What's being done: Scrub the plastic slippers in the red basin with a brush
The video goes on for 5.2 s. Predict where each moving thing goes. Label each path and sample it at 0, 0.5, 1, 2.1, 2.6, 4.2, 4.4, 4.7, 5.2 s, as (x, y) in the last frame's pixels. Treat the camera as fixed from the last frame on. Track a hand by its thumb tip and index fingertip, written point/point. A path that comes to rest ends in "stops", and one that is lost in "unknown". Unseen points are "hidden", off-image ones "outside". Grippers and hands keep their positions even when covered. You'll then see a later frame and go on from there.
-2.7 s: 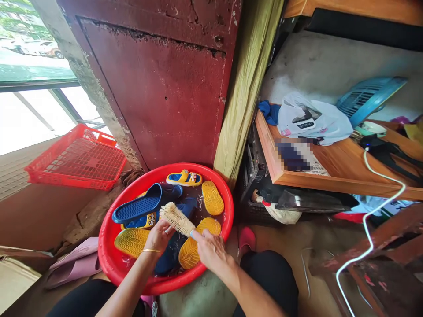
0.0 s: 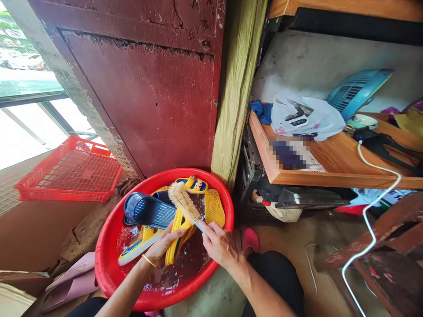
scrub brush with blue handle: (186, 206) (185, 205) (195, 198) (173, 234) (178, 234) (192, 225) (192, 239) (192, 227) (190, 241)
yellow cartoon slipper with teal insole: (177, 236) (174, 239) (164, 228) (158, 209) hidden (185, 219) (185, 219) (184, 220) (179, 217)
left hand: (184, 229)/(188, 221) (181, 234)/(184, 228) (156, 215)/(173, 212) (150, 205)/(157, 203) unknown
right hand: (205, 236)/(197, 223) (208, 232)/(200, 219) (205, 229)/(200, 215) (190, 260)/(178, 245) (204, 258)/(193, 249) (201, 237)/(197, 240) (204, 250)/(200, 254) (196, 237)/(193, 236) (200, 250)/(197, 255)

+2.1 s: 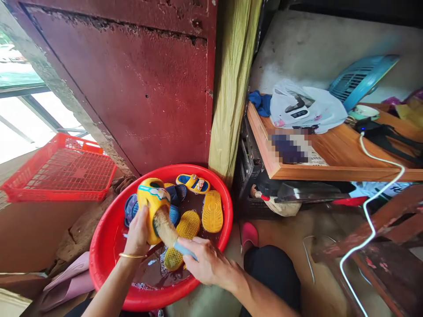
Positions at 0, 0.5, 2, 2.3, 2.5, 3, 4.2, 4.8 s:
scrub brush with blue handle: (169, 234) (176, 234) (190, 224) (190, 238) (190, 225) (189, 240) (224, 200) (213, 203)
yellow cartoon slipper with teal insole: (153, 209) hidden (183, 217) (182, 218) (182, 218) (176, 216) (120, 214) (124, 236)
yellow cartoon slipper with teal insole: (212, 211) (212, 211) (212, 211) (212, 211) (212, 211) (212, 211) (212, 211) (214, 222)
right hand: (188, 261)/(175, 245) (203, 258)/(191, 248) (200, 236)/(195, 239) (203, 249)/(198, 253) (194, 236)/(191, 234) (199, 249)/(195, 254) (232, 211)/(226, 209) (222, 215)/(217, 213)

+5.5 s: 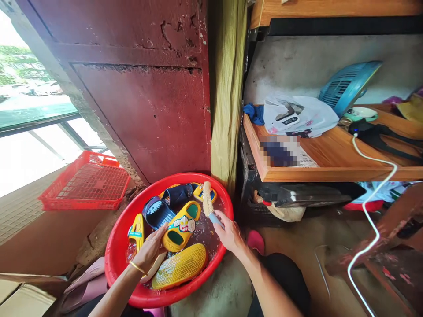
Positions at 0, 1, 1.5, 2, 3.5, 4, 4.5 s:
scrub brush with blue handle: (208, 203) (196, 221) (184, 210) (193, 207) (176, 241) (213, 218) (200, 214)
yellow cartoon slipper with teal insole: (182, 226) (180, 228) (182, 231) (161, 221) (159, 222) (176, 218) (182, 227)
left hand: (170, 225)/(177, 227) (177, 230)/(180, 230) (185, 237)/(187, 230) (156, 220)/(162, 214) (159, 217)/(164, 213) (179, 223)/(179, 215) (183, 229)/(184, 228)
right hand: (216, 225)/(214, 213) (209, 240)/(201, 236) (201, 236)/(193, 225) (208, 230)/(201, 218) (185, 256)/(179, 243) (225, 236)/(218, 230) (217, 234)/(215, 225)

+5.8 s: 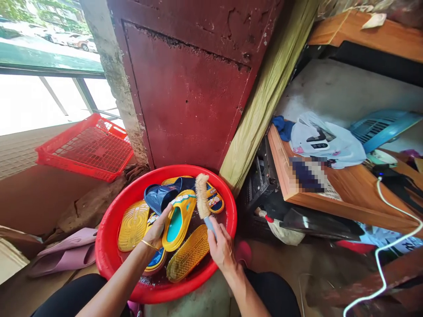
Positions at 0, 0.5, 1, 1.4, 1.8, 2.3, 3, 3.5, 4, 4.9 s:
scrub brush with blue handle: (203, 200) (186, 223) (208, 208) (205, 209) (186, 219) (204, 203) (195, 201) (190, 218) (172, 236) (181, 241)
yellow cartoon slipper with teal insole: (178, 220) (166, 204) (142, 208) (134, 226) stops
yellow slipper with green dinosaur: (188, 254) (188, 254) (188, 254) (198, 238) (187, 232) (183, 231) (187, 221) (171, 216) (165, 200) (170, 213)
left hand: (172, 203)/(185, 211) (175, 206)/(161, 197) (149, 197)/(130, 189) (196, 266)/(197, 232) (191, 234)/(195, 220) (187, 238)/(192, 218) (186, 236)/(189, 217) (167, 207)/(177, 209) (156, 199)/(167, 199) (172, 209)/(173, 205)
right hand: (212, 231)/(210, 215) (195, 246)/(188, 230) (220, 236)/(215, 224) (217, 234)/(214, 223) (209, 242)/(204, 229) (214, 233)/(210, 222) (214, 231)/(209, 218) (201, 245)/(196, 231) (191, 270)/(184, 250) (193, 254)/(186, 246)

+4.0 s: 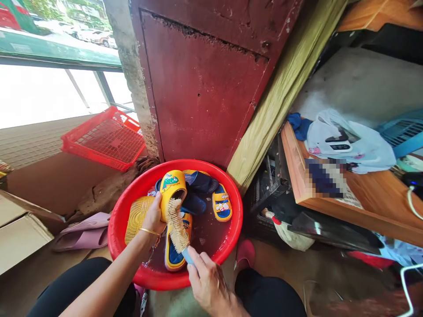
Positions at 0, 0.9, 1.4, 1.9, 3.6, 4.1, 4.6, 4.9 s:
scrub brush with blue handle: (178, 230) (186, 236) (188, 235) (193, 242) (185, 205) (205, 200) (219, 196) (210, 191)
yellow slipper with green dinosaur: (172, 194) (177, 207) (180, 207) (187, 208) (181, 221) (185, 225) (191, 229) (189, 216)
left hand: (164, 193)/(175, 194) (178, 204)/(180, 199) (180, 205)/(182, 203) (186, 218)/(183, 208) (182, 226)/(186, 237) unknown
right hand: (195, 265)/(188, 245) (198, 250)/(191, 241) (203, 250)/(195, 245) (206, 257)/(201, 263) (206, 235)/(200, 222) (212, 231)/(209, 218) (198, 234)/(206, 217) (198, 225)/(204, 212)

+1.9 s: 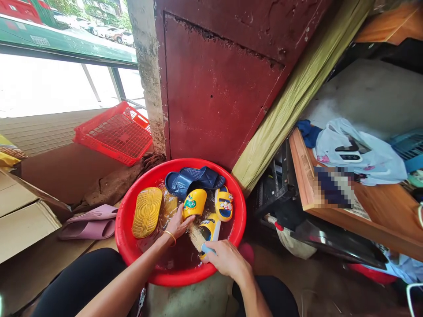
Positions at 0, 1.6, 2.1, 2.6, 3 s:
scrub brush with blue handle: (198, 240) (192, 203) (212, 199) (226, 197) (218, 191)
yellow slipper with green dinosaur: (193, 206) (186, 218) (192, 222) (199, 226) (198, 214)
left hand: (191, 216)/(188, 205) (188, 223)/(191, 234) unknown
right hand: (210, 255)/(204, 261) (211, 235)/(206, 221) (217, 231)/(215, 217) (205, 232)/(212, 216) (205, 223)/(211, 211)

